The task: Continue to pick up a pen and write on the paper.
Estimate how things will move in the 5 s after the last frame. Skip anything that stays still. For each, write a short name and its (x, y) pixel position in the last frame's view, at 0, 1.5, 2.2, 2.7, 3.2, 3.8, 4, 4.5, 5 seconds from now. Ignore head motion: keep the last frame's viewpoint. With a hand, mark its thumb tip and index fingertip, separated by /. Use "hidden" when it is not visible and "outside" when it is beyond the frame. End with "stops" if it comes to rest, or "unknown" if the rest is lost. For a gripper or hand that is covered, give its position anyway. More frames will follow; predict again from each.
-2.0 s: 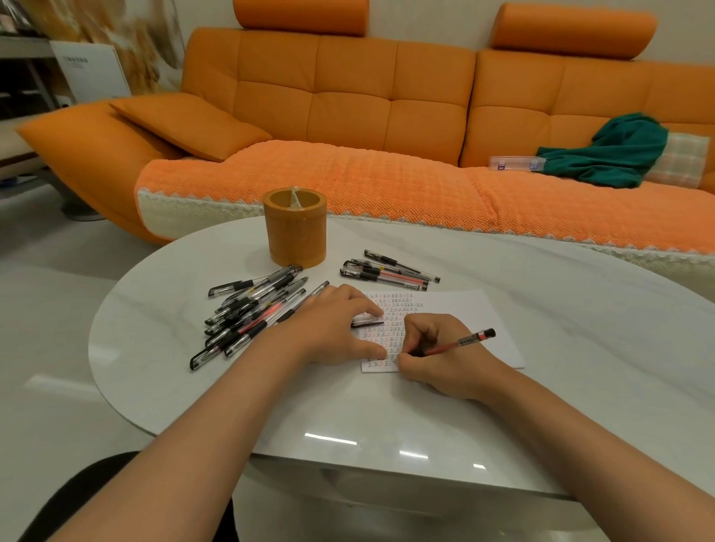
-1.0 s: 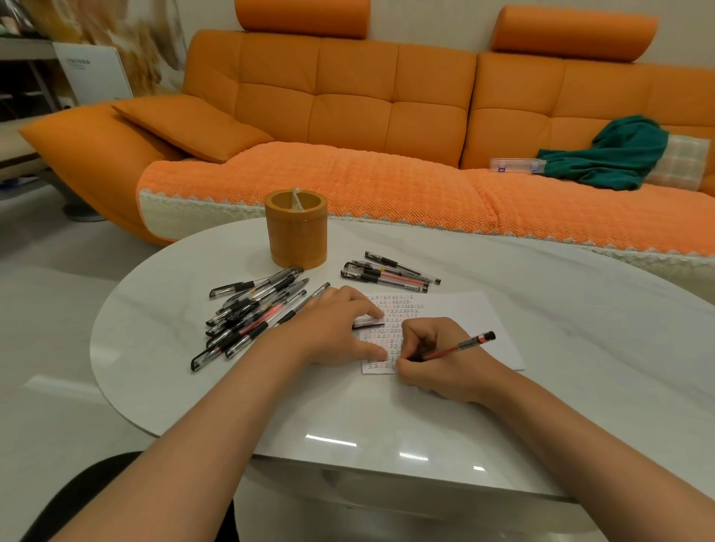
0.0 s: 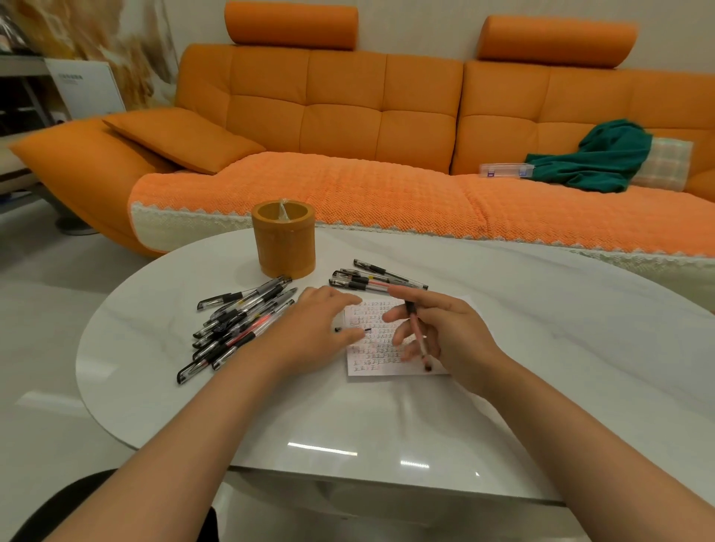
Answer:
red gel pen with black grip: (418, 332) (431, 340) (395, 311) (356, 289) (362, 286) (375, 289) stops
black gel pen: (289, 314) (289, 314) (302, 301) (306, 318) (313, 312) (368, 328) (381, 327) (415, 333) (432, 341)
left hand: (365, 328)/(363, 294) (368, 339)/(370, 322) (304, 302)/(307, 292) (291, 314)/(300, 312) (298, 306)/(314, 303) (364, 325)/(368, 314) (353, 322)/(359, 323) (385, 330)/(383, 324) (383, 330)/(383, 329)
right hand: (418, 311)/(388, 293) (377, 346)/(428, 357) (398, 314)/(378, 303) (355, 286)/(347, 279) (364, 280)/(361, 275) (399, 326)/(387, 321) (412, 323)/(399, 316) (397, 335)/(390, 326) (384, 333)/(395, 348)

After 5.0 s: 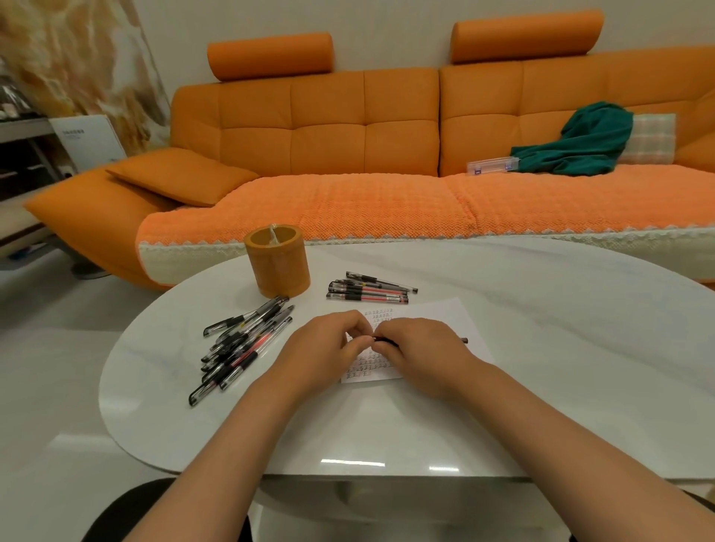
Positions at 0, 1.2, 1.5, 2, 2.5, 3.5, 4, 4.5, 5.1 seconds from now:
black gel pen: (418, 341) (407, 348) (400, 336) (419, 336) (418, 346) (420, 352) (422, 356) (421, 350) (411, 336)
left hand: (372, 336)/(372, 335) (366, 354)/(364, 328) (365, 358)/(362, 325) (367, 363)/(361, 326) (368, 365)/(360, 326) (367, 365)/(360, 327) (367, 366)/(360, 327) (366, 366)/(359, 326) (354, 349)/(348, 323)
right hand: (373, 338)/(385, 351) (405, 330)/(370, 321) (375, 339)/(370, 331) (387, 366)/(390, 368) (380, 369)/(391, 370) (379, 373)/(392, 372) (378, 375)/(392, 374) (381, 373)/(393, 371) (409, 317)/(378, 306)

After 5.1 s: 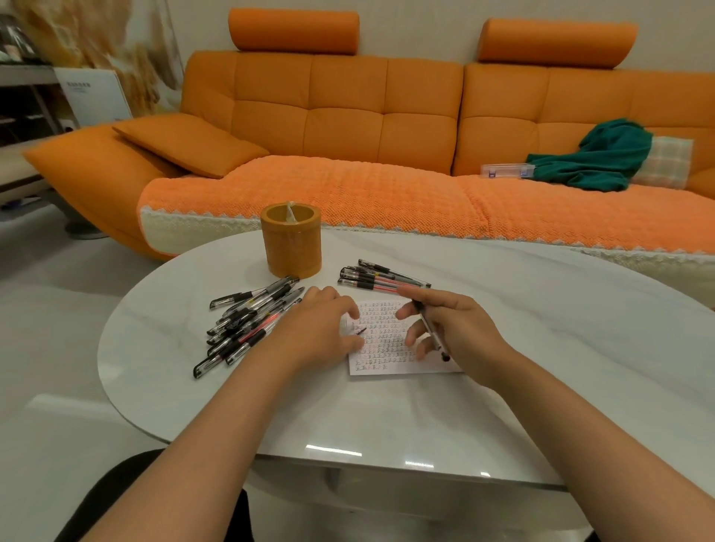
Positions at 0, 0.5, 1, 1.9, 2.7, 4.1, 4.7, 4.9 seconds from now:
black gel pen: (430, 330) (423, 321) (431, 326) (402, 323) (370, 287) (384, 283) stops
clear gel pen with black grip: (263, 334) (263, 334) (263, 334) hidden (294, 330) (373, 311) (412, 327) (419, 330)
left hand: (366, 337)/(361, 311) (369, 326)/(367, 317) (395, 333)/(388, 326) (293, 308)/(307, 296) (298, 324)/(320, 317) (344, 317)/(354, 308) (383, 330)/(386, 312) (384, 326)/(388, 321)
right hand: (427, 310)/(397, 295) (410, 320)/(394, 313) (400, 335)/(389, 336) (374, 319)/(378, 317) (372, 285)/(364, 275) (407, 306)/(395, 303) (397, 327)/(389, 321) (405, 331)/(397, 324)

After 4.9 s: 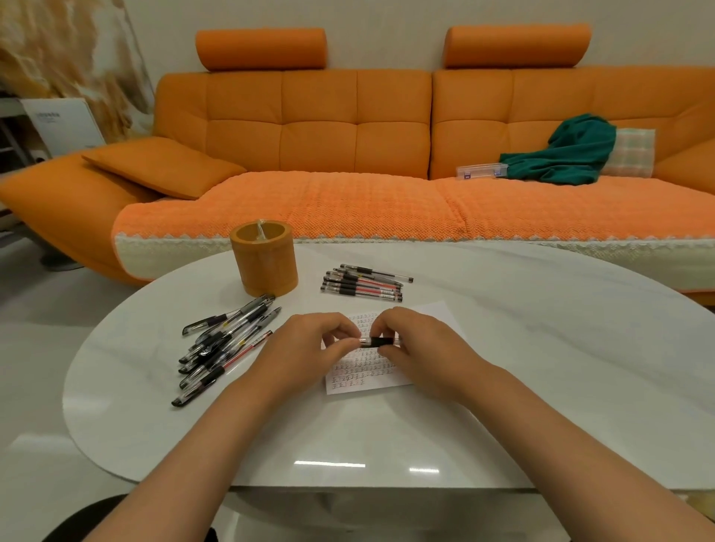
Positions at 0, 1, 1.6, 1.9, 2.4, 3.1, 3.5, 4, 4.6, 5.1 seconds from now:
clear gel pen with black grip: (391, 342) (404, 338) (395, 327) (396, 315) (412, 352) (411, 359) (412, 357) (412, 357) (401, 333) (399, 339)
left hand: (358, 340)/(362, 334) (340, 340)/(341, 340) (361, 353)/(357, 324) (362, 356)/(358, 325) (364, 367)/(355, 325) (365, 368)/(354, 324) (365, 369)/(354, 325) (365, 369)/(354, 326) (344, 342)/(344, 318) (343, 339)/(349, 332)
right hand: (380, 343)/(371, 337) (392, 331)/(372, 317) (390, 317)/(373, 298) (373, 339)/(367, 346) (375, 374)/(385, 372) (373, 377)/(386, 375) (375, 377)/(388, 374) (375, 380)/(389, 377) (390, 323)/(369, 304) (390, 340)/(376, 331)

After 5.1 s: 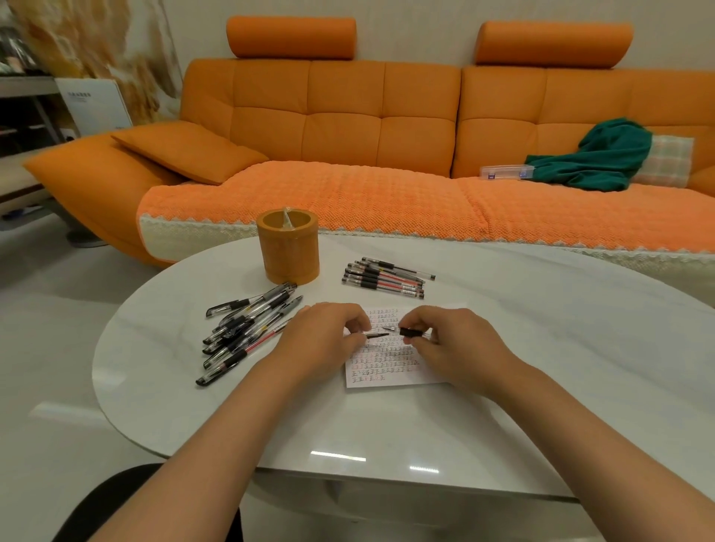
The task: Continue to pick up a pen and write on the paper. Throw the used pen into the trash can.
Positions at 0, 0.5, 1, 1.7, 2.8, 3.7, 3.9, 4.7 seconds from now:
clear gel pen with black grip: (427, 334) (433, 339) (479, 349) outside outside hidden hidden hidden
red gel pen with black grip: (247, 352) (247, 352) (247, 352) (247, 352) (247, 352) (247, 352) (247, 352) (316, 325)
left hand: (366, 331)/(371, 325) (392, 340)/(390, 331) (401, 352)/(401, 327) (609, 365)/(606, 348) outside (317, 313)/(315, 307) (267, 321)/(267, 320) (303, 322)/(308, 319)
right hand: (413, 336)/(399, 325) (406, 344)/(400, 351) (411, 343)/(458, 358) (661, 356)/(648, 335) outside (354, 320)/(339, 319) (295, 325)/(281, 318) (353, 317)/(347, 316)

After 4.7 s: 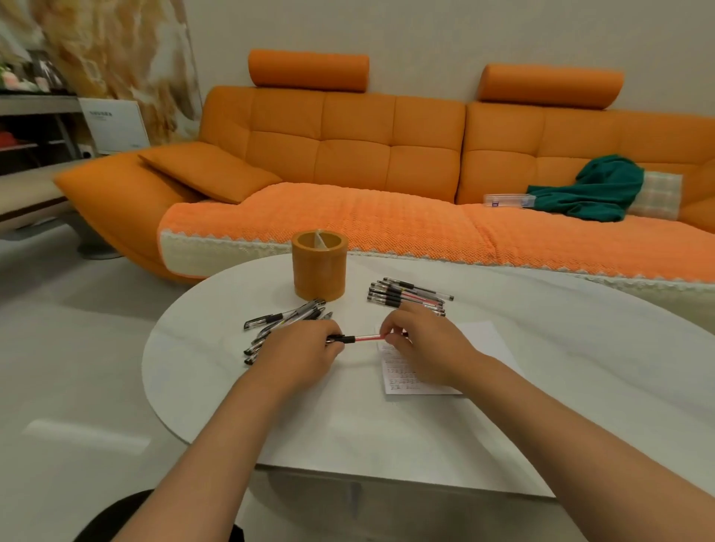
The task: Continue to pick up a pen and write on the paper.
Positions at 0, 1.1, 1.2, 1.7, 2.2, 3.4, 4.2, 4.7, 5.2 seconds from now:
red gel pen with black grip: (362, 338) (457, 341) (457, 341) (456, 342) (465, 346) (476, 354) (476, 367) stops
left hand: (342, 335)/(345, 333) (418, 333)/(415, 333) (417, 334)/(414, 335) (415, 330)/(409, 331) (413, 335)/(409, 337) (416, 369)/(409, 330) (418, 376)/(408, 328) stops
right hand: (387, 332)/(381, 331) (419, 335)/(411, 341) (418, 335)/(414, 341) (413, 332)/(404, 342) (410, 338)/(405, 336) (433, 376)/(436, 376) (430, 383)/(441, 382) stops

